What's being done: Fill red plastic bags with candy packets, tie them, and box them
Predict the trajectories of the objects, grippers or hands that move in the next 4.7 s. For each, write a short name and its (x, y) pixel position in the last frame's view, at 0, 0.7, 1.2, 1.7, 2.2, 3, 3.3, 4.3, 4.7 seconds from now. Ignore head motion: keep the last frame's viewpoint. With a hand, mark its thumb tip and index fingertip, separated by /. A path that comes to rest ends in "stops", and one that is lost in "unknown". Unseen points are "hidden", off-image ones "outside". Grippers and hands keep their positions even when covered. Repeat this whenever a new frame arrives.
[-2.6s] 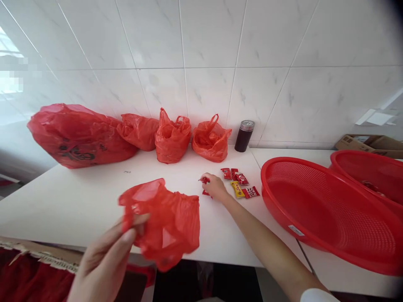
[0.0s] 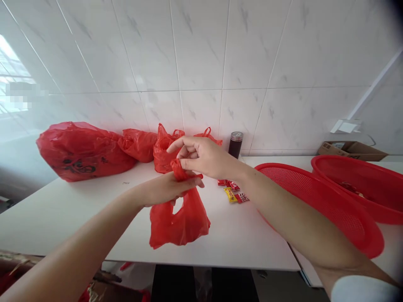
small red plastic bag: (180, 216) (182, 201) (179, 219) (174, 215) (179, 213) (186, 204) (189, 202) (182, 208) (145, 203)
left hand: (198, 181)/(199, 183) (176, 193)/(183, 198) (158, 208)/(162, 214) (172, 196)/(173, 201) (173, 193)/(172, 201) (176, 193)/(182, 195) (175, 201)/(181, 194) (159, 201)/(160, 194) (145, 195)/(145, 197)
right hand: (183, 163)/(171, 154) (187, 175)/(179, 169) (204, 190)/(205, 199) (186, 199)/(188, 199) (189, 195)/(190, 197) (203, 189)/(204, 191) (203, 191)/(204, 193) (204, 185)/(206, 192) (204, 148)/(203, 148)

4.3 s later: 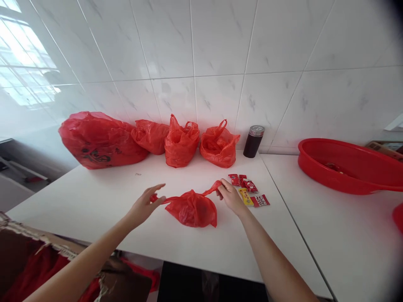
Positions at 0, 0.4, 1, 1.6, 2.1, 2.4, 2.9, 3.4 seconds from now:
small red plastic bag: (192, 210) (154, 198) (143, 196) (124, 192) stops
small red plastic bag: hidden hidden (226, 113) (213, 178) (205, 208) (204, 223) (212, 237) (223, 228)
bunch of red and yellow candy packets: (248, 190) (248, 190) (248, 190) (248, 190) (248, 190) (248, 190) (233, 179) (257, 178)
left hand: (168, 198)/(169, 190) (154, 190)/(155, 191) unknown
right hand: (217, 184)/(218, 192) (218, 142)/(216, 142) (236, 110)/(235, 106) (263, 187)/(259, 182) (222, 218)/(225, 225) (254, 216)/(244, 196) (225, 184)/(227, 175) (253, 168)/(253, 166)

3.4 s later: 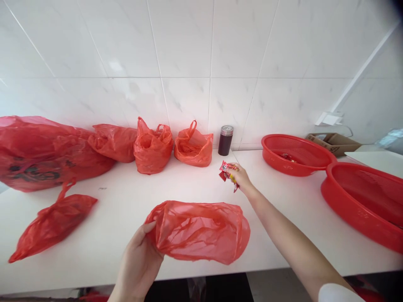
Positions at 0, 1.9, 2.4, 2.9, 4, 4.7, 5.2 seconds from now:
small red plastic bag: (199, 231) (190, 239) (174, 244) (158, 249) hidden (169, 241) (182, 239)
small red plastic basket: (297, 155) (297, 155) (269, 156) (218, 174) (267, 168) (264, 170) (264, 170)
left hand: (157, 222)/(161, 212) (189, 210)/(188, 204) unknown
right hand: (225, 166)/(225, 164) (220, 158)/(215, 144) (265, 166)/(261, 162) (243, 198)/(239, 189) (255, 181)/(253, 172) (181, 240)/(183, 238) (180, 207)/(172, 209)

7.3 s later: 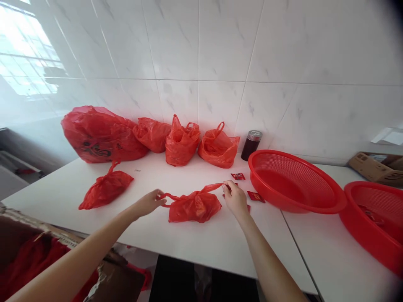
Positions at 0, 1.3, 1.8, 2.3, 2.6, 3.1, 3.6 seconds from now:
small red plastic bag: (195, 207) (118, 191) stops
small red plastic bag: hidden hidden hidden hidden (225, 120) (213, 217) (221, 207)
open red bag of spare bags: (219, 148) (219, 148) (217, 153) (214, 158) (216, 154) (220, 150) (220, 150)
left hand: (170, 196)/(168, 197) (161, 190)/(165, 183) (180, 192)/(184, 191) (202, 189)/(210, 175) (214, 163)/(214, 157) (178, 176)/(195, 181) (201, 210)/(199, 215)
right hand: (225, 184)/(222, 187) (213, 152)/(215, 149) (216, 149)/(218, 147) (208, 141)/(210, 142) (240, 111)/(230, 123) (230, 196)/(215, 199) (256, 203)/(247, 210)

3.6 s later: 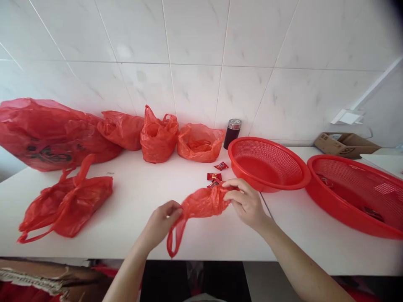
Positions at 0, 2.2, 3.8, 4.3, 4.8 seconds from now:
small red plastic bag: (201, 204) (187, 236) (238, 218) (205, 226) (201, 240)
bunch of red candy packets: (217, 176) (212, 184) hidden (196, 220) hidden
left hand: (181, 210)/(180, 216) (166, 238)/(168, 220) (219, 282)/(249, 265) (164, 236)/(180, 212) (182, 284)/(190, 266)
right hand: (235, 195)/(227, 203) (209, 189)/(208, 181) unknown

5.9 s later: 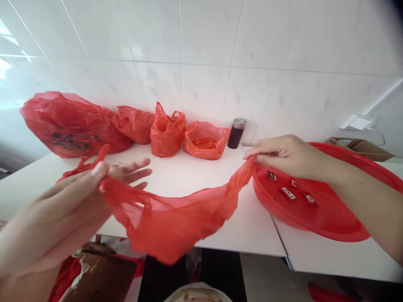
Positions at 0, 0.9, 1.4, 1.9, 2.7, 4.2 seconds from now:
small red plastic bag: (176, 221) (173, 205) (180, 200) (180, 200) (152, 189) (115, 184)
left hand: (107, 151)/(138, 159) (183, 161)/(183, 177) (164, 187)/(179, 184) (147, 215)/(147, 226) (144, 188)/(159, 176) (191, 185)/(187, 182)
right hand: (257, 154)/(247, 155) (192, 176)/(195, 175) (177, 171)/(172, 179) (209, 175)/(213, 183) (201, 139)/(202, 137) (236, 172)/(237, 174)

